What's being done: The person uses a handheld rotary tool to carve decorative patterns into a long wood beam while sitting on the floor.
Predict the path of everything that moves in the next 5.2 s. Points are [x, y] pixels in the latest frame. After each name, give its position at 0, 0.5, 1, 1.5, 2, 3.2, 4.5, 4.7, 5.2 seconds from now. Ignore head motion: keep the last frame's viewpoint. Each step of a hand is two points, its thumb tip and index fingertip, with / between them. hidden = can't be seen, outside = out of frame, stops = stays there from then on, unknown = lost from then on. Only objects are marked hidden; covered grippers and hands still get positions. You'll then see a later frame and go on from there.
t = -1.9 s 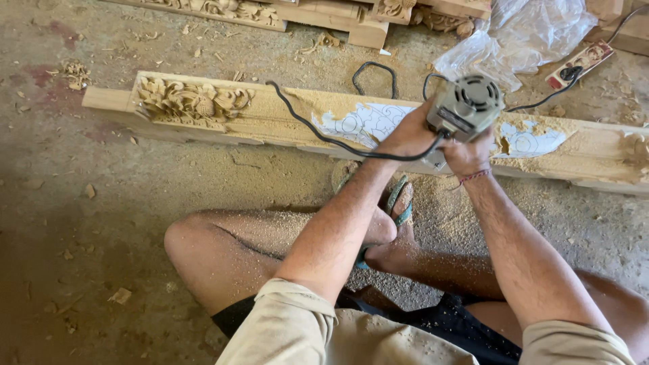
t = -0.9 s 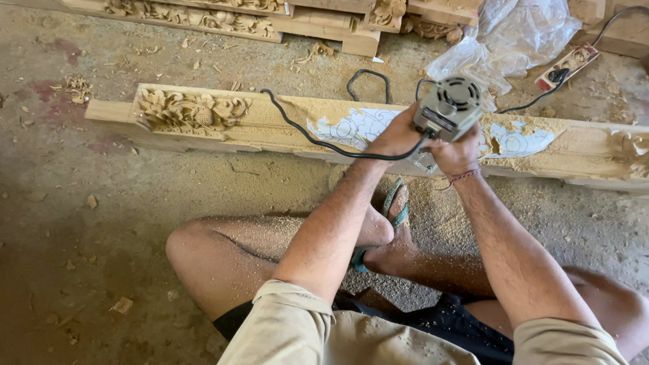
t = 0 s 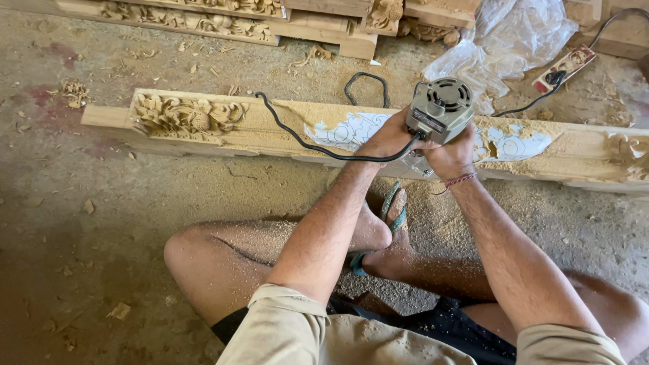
gray corded handheld wood router: [440, 114] [444, 119] [441, 116] [453, 127] [453, 130] [432, 110] [430, 106] [435, 111] [439, 118]
left hand: [439, 145]/[433, 111] [441, 152]/[438, 113] [442, 145]/[434, 111] [447, 153]/[444, 105] [449, 156]/[445, 108] [438, 141]/[427, 110] stops
right hand: [451, 102]/[438, 93] [442, 116]/[438, 102] [448, 108]/[435, 99] [471, 124]/[452, 112] [474, 124]/[453, 114] [389, 138]/[420, 105] [461, 97]/[442, 92] [461, 99]/[441, 94] [460, 106]/[437, 96]

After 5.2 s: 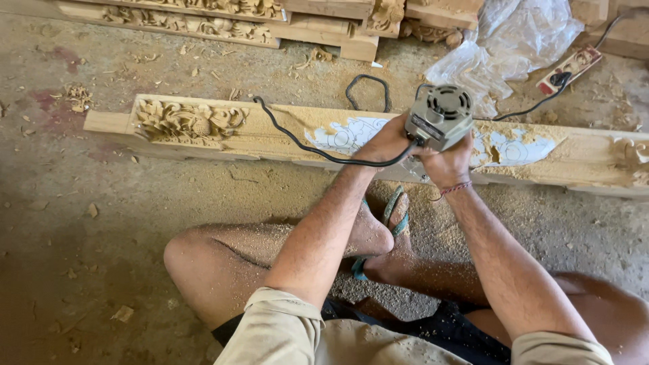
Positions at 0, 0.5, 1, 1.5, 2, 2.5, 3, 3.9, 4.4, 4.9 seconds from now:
gray corded handheld wood router: [440, 121] [447, 127] [449, 127] [451, 124] [452, 128] [439, 127] [453, 131] stops
left hand: [438, 149]/[432, 116] [439, 158]/[438, 113] [443, 159]/[438, 109] [448, 158]/[439, 107] [449, 161]/[439, 109] [437, 160]/[430, 112] [446, 159]/[441, 113] stops
right hand: [461, 109]/[439, 98] [469, 127]/[446, 114] [474, 122]/[454, 111] [475, 119]/[454, 107] [466, 128]/[445, 117] [467, 125]/[447, 114] [478, 126]/[457, 116] [475, 130]/[454, 117] stops

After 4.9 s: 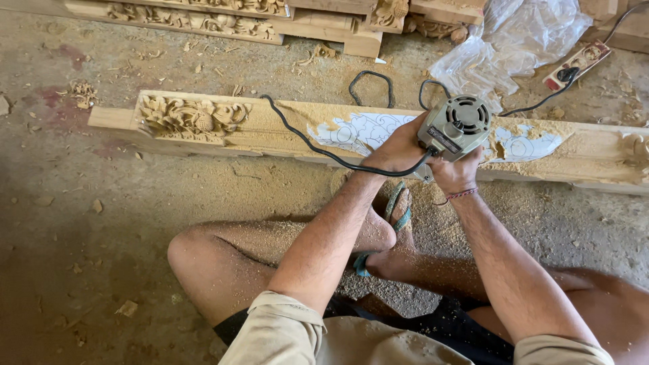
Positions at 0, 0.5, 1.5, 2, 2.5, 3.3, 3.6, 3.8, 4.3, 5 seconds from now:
gray corded handheld wood router: [454, 130] [458, 92] [419, 109] [429, 111] [446, 122] [445, 120] [444, 125] [435, 117] [434, 120] [443, 124]
left hand: [450, 159]/[445, 110] [462, 130]/[450, 88] [424, 142]/[413, 114] [432, 142]/[421, 110] [445, 151]/[430, 105] [442, 152]/[433, 107] [443, 154]/[431, 107] [438, 152]/[428, 110] [438, 156]/[430, 113] [441, 156]/[434, 110]
right hand: [474, 126]/[457, 113] [456, 111]/[457, 87] [395, 123]/[403, 108] [391, 139]/[399, 116] [391, 142]/[399, 121] [408, 123]/[408, 110] [417, 116]/[412, 105] [424, 111]/[415, 103] [438, 109]/[422, 102] [460, 108]/[435, 100]

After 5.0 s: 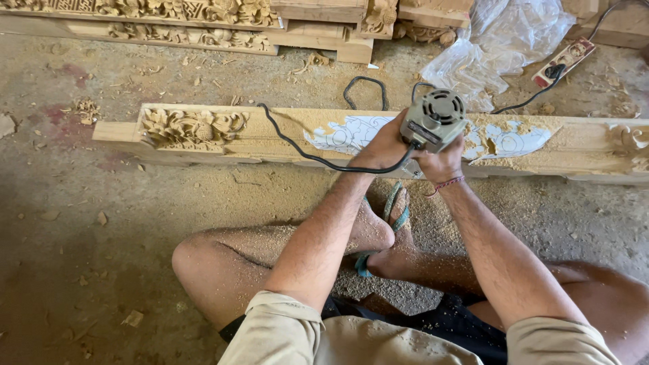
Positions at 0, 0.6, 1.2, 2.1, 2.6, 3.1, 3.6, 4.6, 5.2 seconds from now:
gray corded handheld wood router: [434, 123] [436, 124] [430, 117] [435, 123] [430, 118] [440, 125] [439, 127] [433, 87] [410, 113]
left hand: [434, 153]/[425, 109] [432, 153]/[425, 111] [426, 147]/[421, 114] [431, 152]/[428, 108] [430, 149]/[424, 114] [434, 152]/[432, 109] [436, 153]/[431, 108] [441, 124]/[431, 91] [418, 143]/[408, 116]
right hand: [448, 106]/[425, 100] [446, 107]/[421, 98] [446, 107]/[423, 99] [456, 115]/[432, 105] [446, 116]/[429, 103] [422, 126]/[422, 105] [394, 138]/[418, 104] [391, 109]/[428, 69] [434, 88]/[415, 92]

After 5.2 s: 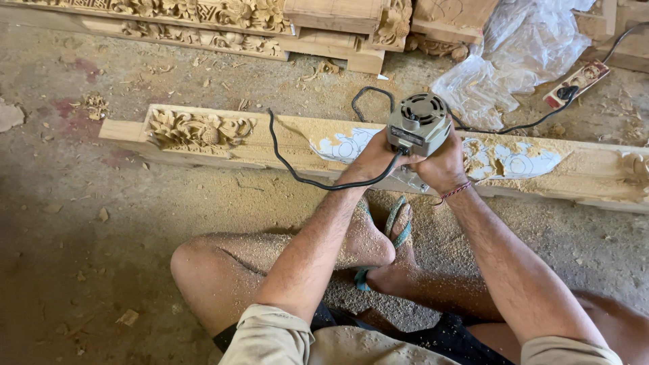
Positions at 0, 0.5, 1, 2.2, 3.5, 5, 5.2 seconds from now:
gray corded handheld wood router: [419, 128] [423, 128] [441, 140] [434, 150] [444, 144] [459, 106] [500, 84]
left hand: [425, 159]/[416, 130] [426, 158]/[418, 128] [437, 169]/[430, 123] [431, 174]/[429, 133] [437, 172]/[432, 124] [403, 168]/[391, 129] [408, 182]/[396, 147]
right hand: [444, 105]/[425, 107] [438, 111]/[416, 113] [438, 127]/[415, 126] [456, 139]/[425, 123] [428, 137]/[417, 125] [411, 133]/[464, 93] [452, 110]/[513, 68]

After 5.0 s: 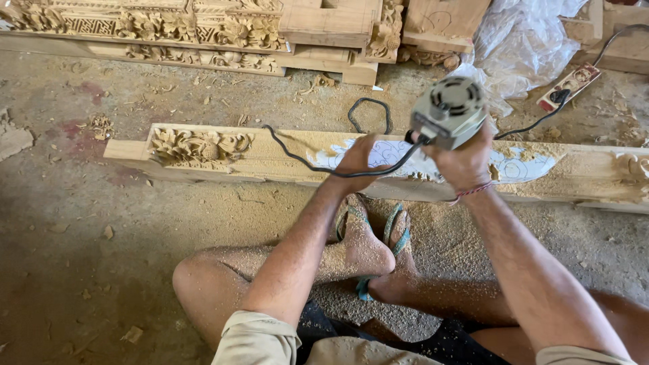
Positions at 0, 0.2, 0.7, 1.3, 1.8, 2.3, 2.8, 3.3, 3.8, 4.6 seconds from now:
gray corded handheld wood router: [449, 114] [486, 92] [512, 98] [512, 88] [493, 90] [450, 95] [434, 109] [440, 106] [440, 101] [448, 107]
left hand: [399, 175]/[386, 138] [405, 189]/[392, 155] [420, 186]/[407, 151] [444, 185]/[440, 152] [442, 121]/[425, 91] [459, 127]/[451, 87] [444, 131]/[439, 100] [450, 135]/[446, 99] [449, 132]/[445, 92] [456, 134]/[448, 98]
right hand: [405, 142]/[453, 101] [442, 118]/[498, 76] [473, 119]/[532, 85] [476, 108]/[533, 78] [453, 109]/[498, 79] [426, 121]/[451, 87] [414, 136]/[430, 99] [422, 134]/[427, 108] [415, 135]/[428, 102] [430, 133]/[435, 106]

